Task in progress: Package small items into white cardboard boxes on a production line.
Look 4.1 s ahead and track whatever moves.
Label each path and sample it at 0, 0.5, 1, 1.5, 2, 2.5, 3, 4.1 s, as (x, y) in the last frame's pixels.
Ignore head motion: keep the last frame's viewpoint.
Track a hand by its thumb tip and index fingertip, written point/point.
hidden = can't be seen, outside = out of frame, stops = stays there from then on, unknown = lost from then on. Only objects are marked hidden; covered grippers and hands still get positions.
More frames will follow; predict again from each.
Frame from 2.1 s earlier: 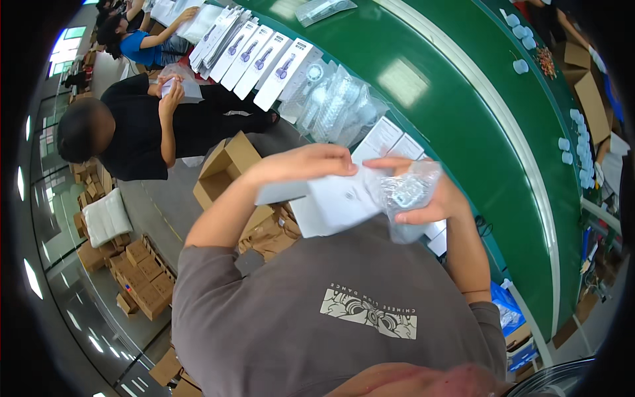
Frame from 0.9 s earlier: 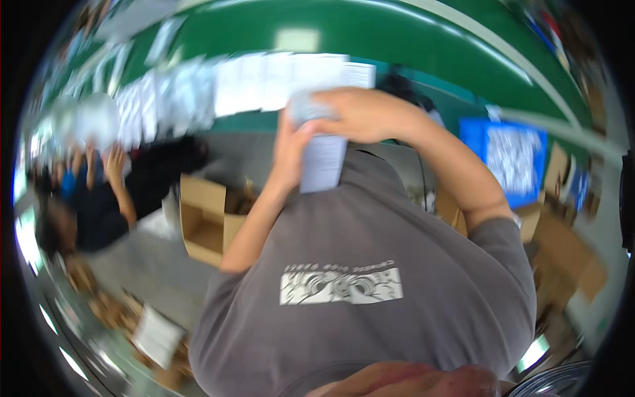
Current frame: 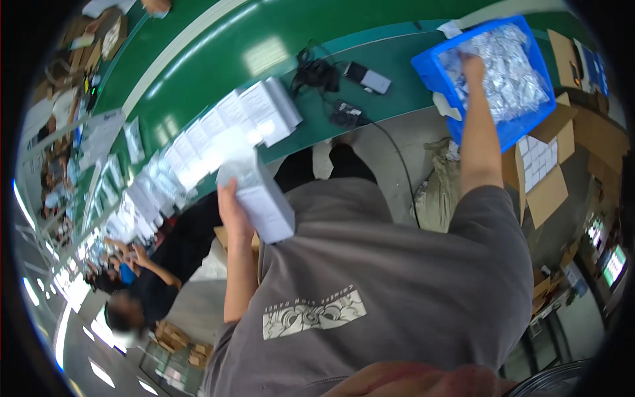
white product box: (260, 197) (269, 196) (256, 213) (254, 206) (244, 220) (238, 234) (252, 228) (250, 226)
bubble-wrapped handheld fan: (238, 169) (267, 150) hidden hidden hidden hidden hidden hidden
small clear bag with cable: hidden (496, 53) (257, 154) (238, 158) hidden hidden hidden hidden
left hand: (229, 179)/(235, 167) (247, 155)/(248, 140) (241, 160)/(244, 134) (242, 153)/(246, 126) (242, 172)/(226, 144) (253, 189)/(241, 169) (270, 191)/(260, 173) (272, 179)/(252, 158)
right hand: (455, 51)/(462, 59) (483, 55)/(487, 49) (268, 161)/(264, 149) (256, 178)/(264, 166) (255, 202)/(254, 177) (254, 175)/(247, 174) (253, 145)/(241, 139) (263, 166)/(252, 163)

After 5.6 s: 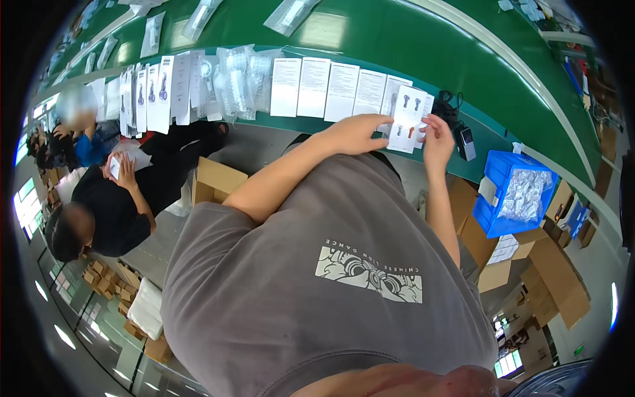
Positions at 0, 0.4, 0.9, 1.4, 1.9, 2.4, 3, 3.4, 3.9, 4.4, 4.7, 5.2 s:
white product box: (408, 119) (421, 113) (433, 112) stops
white product box: (167, 91) (167, 91) (167, 91) (167, 91) (164, 82) (254, 140) (406, 151) (443, 187) (430, 189) (440, 175) (398, 162) (421, 156)
bubble-wrapped handheld fan: (236, 81) (236, 81) (236, 73) (237, 97) (347, 83) (302, 120) (491, 136) (505, 152) (478, 172) (461, 150) (415, 125) (440, 131)
left hand: (383, 144)/(392, 110) (367, 129)/(375, 108) (241, 83)/(226, 82) (234, 82)/(238, 76) (180, 84)/(158, 72) (254, 103)/(269, 92) (407, 116)/(407, 93) (445, 157)/(450, 133) (443, 168)/(443, 142) (453, 155)/(449, 123) (411, 128)/(401, 100) (431, 127)/(427, 100)
right hand: (416, 124)/(431, 111) (410, 114)/(444, 101) (412, 61)/(428, 43) (269, 97)/(229, 90) (363, 93)/(371, 75) (329, 106)/(310, 66) (516, 121)/(500, 105) (513, 153)/(513, 140) (470, 184)/(473, 170) (513, 167)/(504, 163) (505, 154)/(503, 160) (541, 174)/(540, 171)

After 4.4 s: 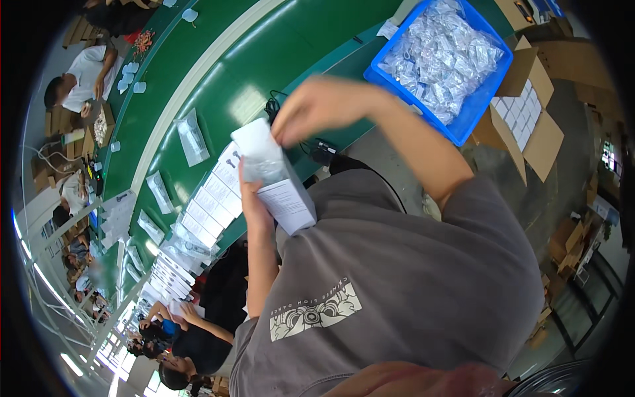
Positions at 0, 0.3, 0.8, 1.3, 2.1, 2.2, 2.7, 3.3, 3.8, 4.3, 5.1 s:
white product box: (283, 197) (257, 219) (263, 201) (266, 202) (271, 208) (271, 218) (268, 218) (263, 218) (271, 214) (268, 216) (261, 212)
bubble-wrapped handheld fan: (264, 167) (230, 194) (244, 176) hidden hidden hidden hidden hidden hidden hidden hidden
small clear bag with cable: hidden hidden (419, 24) (240, 159) (244, 187) (245, 192) hidden hidden hidden hidden hidden
left hand: (256, 184)/(247, 156) (226, 203)/(220, 183) (236, 182)/(229, 160) (240, 179)/(230, 154) (257, 193)/(240, 176) (261, 194)/(247, 177) (263, 197)/(250, 182) (264, 202)/(243, 183) (275, 202)/(258, 185) (270, 197)/(241, 187) (264, 195)/(237, 187)
right hand: (302, 111)/(301, 116) (402, 47)/(410, 52) (418, 21)/(416, 18) (234, 147)/(229, 144) (262, 195)/(253, 192) (266, 194)/(257, 191) (267, 192)/(255, 194) (257, 197)/(255, 193) (233, 156)/(228, 156) (255, 191)/(246, 191) (256, 192)/(245, 193)

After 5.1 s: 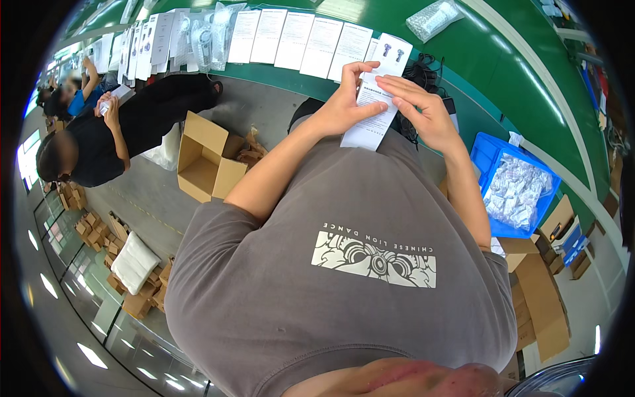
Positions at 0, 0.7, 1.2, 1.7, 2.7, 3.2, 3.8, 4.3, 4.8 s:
white product box: (371, 114) (355, 98) (345, 51) (350, 47) stops
white product box: hidden hidden hidden hidden hidden hidden (154, 41) (154, 30) (279, 105)
bubble-wrapped handheld fan: (434, 20) (434, 20) (451, 22) (219, 21) (478, 127) (472, 129) (466, 131) stops
bubble-wrapped handheld fan: outside outside outside outside outside outside (421, 6) (426, 0) (466, 119)
left hand: (384, 106)/(372, 69) (368, 89)/(359, 53) (364, 40)/(347, 14) (289, 26)/(289, 17) (364, 44)/(372, 35) (272, 58)/(273, 53) (162, 52)/(142, 55) (153, 49)/(147, 54) (248, 109)/(247, 100)
right hand: (394, 101)/(384, 88) (444, 56)/(446, 51) (451, 27)/(455, 33) (317, 29)/(323, 11) (468, 130)/(474, 126) outside/(401, 10) (468, 51)/(476, 44) (458, 35)/(468, 38) (461, 126)/(469, 129)

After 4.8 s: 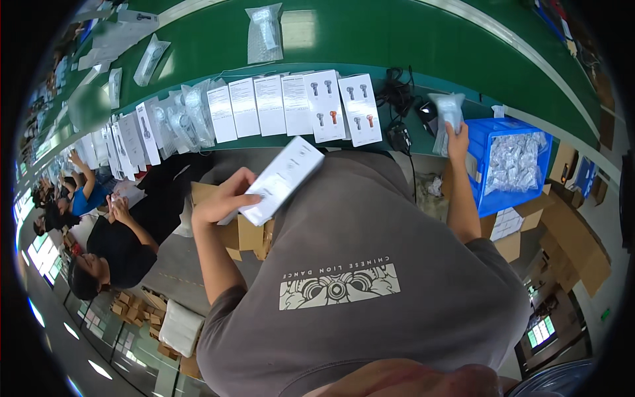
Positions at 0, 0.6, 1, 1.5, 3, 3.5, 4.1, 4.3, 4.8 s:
white product box: (283, 181) (262, 170) (255, 179) (288, 176) (385, 181) (385, 179) (396, 196) (392, 200) (394, 195)
bubble-wrapped handheld fan: (264, 33) (264, 33) (283, 34) (331, 0) (394, 141) (371, 135) hidden hidden hidden
small clear bag with cable: hidden hidden hidden hidden hidden hidden (416, 165) (401, 158) (389, 160)
left hand: (259, 195)/(253, 184) (229, 163)/(250, 155) (223, 172)/(215, 153) (259, 166)/(253, 145) (385, 140)/(385, 117) (378, 146)/(372, 122) (394, 150)/(389, 126) (383, 160)/(384, 132) (378, 163)/(369, 142)
right hand: (446, 124)/(454, 122) (311, 204)/(272, 154) (251, 45)/(277, 33) (315, 1)/outside (439, 173)/(425, 153) (477, 144)/(481, 141) (414, 160)/(421, 150) (400, 152)/(406, 145) (406, 178)/(399, 170)

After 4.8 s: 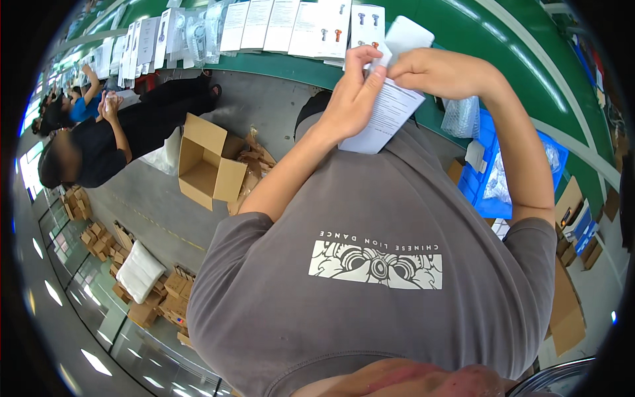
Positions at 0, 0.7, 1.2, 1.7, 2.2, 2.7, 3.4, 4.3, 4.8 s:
white product box: (368, 27) (368, 27) (368, 27) (368, 27) (368, 27) (368, 27) (368, 27) (361, 27) (340, 16)
white product box: (382, 114) (360, 116) (363, 118) (371, 107) (371, 109) (371, 110) (441, 95) (301, 24) (298, 19)
small clear bag with cable: (383, 67) (387, 78) (390, 87) hidden hidden hidden hidden hidden hidden
left hand: (369, 64)/(365, 50) (353, 94)/(361, 78) (374, 92)/(382, 75) (382, 100)/(390, 78) (389, 112)/(389, 84) (392, 109)/(379, 69) (441, 99)/(430, 60) (309, 16)/(300, 11) (171, 54)/(161, 55)
right hand: (399, 89)/(394, 87) (394, 93)/(385, 96) (411, 84)/(415, 83) (413, 88)/(412, 84) (406, 74)/(397, 64) (401, 94)/(390, 80) (426, 119)/(442, 90) (369, 56)/(387, 39) outside

